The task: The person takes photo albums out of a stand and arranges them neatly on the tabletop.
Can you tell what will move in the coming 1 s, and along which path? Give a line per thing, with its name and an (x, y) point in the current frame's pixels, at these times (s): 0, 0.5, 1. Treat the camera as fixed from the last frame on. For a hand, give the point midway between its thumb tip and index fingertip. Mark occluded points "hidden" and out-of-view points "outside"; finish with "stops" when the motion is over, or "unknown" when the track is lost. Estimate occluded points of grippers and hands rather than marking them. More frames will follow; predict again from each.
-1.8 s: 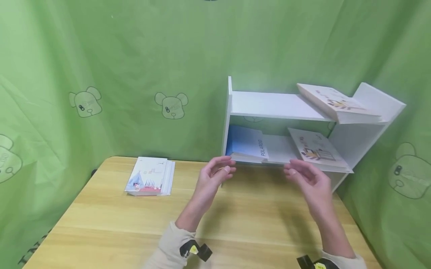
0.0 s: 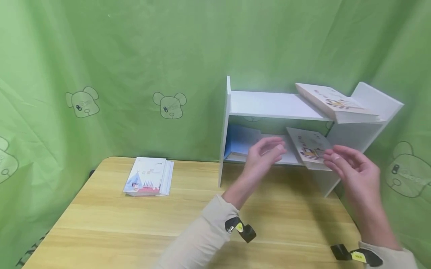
left hand: (293, 143) (309, 135) (321, 125)
right hand: (339, 153) (353, 146) (369, 138)

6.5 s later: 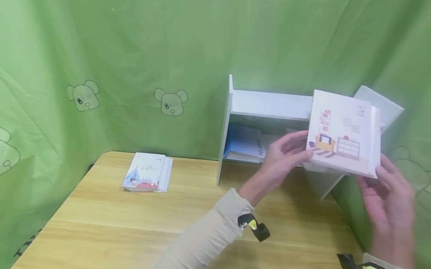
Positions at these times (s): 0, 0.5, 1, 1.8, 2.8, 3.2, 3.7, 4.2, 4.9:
pink photo album with armchair illustration: (344, 133) (338, 139) (330, 144) (311, 153) (285, 159) (277, 160) (270, 159) (259, 158) (247, 160)
left hand: (320, 144) (310, 150) (302, 156) (284, 165) (261, 173) (255, 174) (248, 174) (239, 171) (229, 173)

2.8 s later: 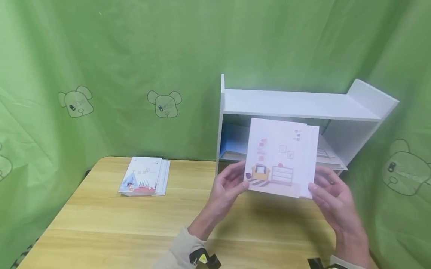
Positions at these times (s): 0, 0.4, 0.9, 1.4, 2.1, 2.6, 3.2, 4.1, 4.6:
pink photo album with armchair illustration: (281, 158) (273, 159) (266, 158) (255, 157) (243, 160) (235, 163) (225, 163) (204, 162) (192, 161)
left hand: (257, 172) (251, 174) (244, 174) (235, 171) (225, 174) (216, 175) (206, 174) (185, 174) (174, 173)
right hand: (320, 176) (312, 176) (304, 176) (293, 176) (282, 177) (273, 180) (263, 180) (242, 177) (231, 175)

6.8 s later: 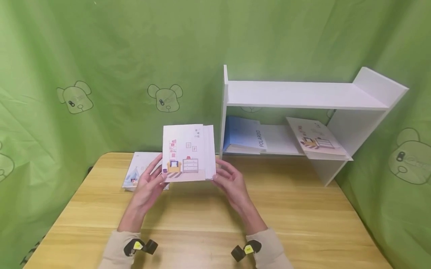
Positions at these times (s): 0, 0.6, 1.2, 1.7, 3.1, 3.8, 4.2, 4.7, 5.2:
pink photo album with armchair illustration: (189, 153) (189, 154) (191, 155) (192, 159) (191, 165) (191, 168) stops
left hand: (175, 164) (177, 167) (180, 169) (182, 171) (182, 174) (183, 175) stops
right hand: (226, 168) (225, 170) (225, 171) (225, 174) (223, 180) (223, 180) stops

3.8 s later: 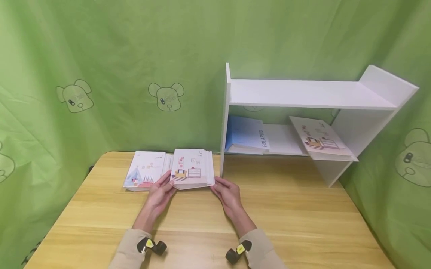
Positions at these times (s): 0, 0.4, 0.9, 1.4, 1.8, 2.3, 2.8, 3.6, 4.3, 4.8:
left hand: (184, 175) (183, 176) (182, 177) (182, 178) (183, 178) (181, 176) (180, 174) (188, 169) (197, 166) (207, 163)
right hand: (225, 181) (225, 183) (224, 184) (224, 184) (225, 184) (225, 183) (227, 179) (234, 171) (242, 166) (250, 163)

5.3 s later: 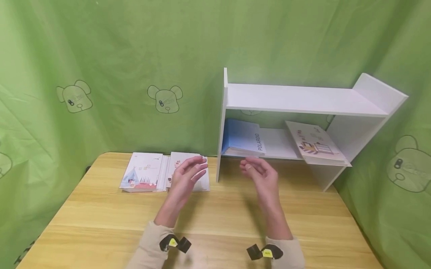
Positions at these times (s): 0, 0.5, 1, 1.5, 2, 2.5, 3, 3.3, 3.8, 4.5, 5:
blue Polaroid photo album: (243, 137) (243, 137) (243, 137) (243, 137) (243, 137) (242, 139) (243, 140) (243, 142) (244, 146) (245, 151) (245, 152)
left hand: (212, 161) (219, 160) (224, 159) (226, 155) (231, 154) (233, 154) (233, 156) (234, 157) (234, 162) (234, 167) (233, 168)
right hand: (256, 162) (268, 159) (276, 157) (277, 153) (275, 149) (274, 150) (274, 151) (275, 154) (275, 159) (275, 163) (276, 165)

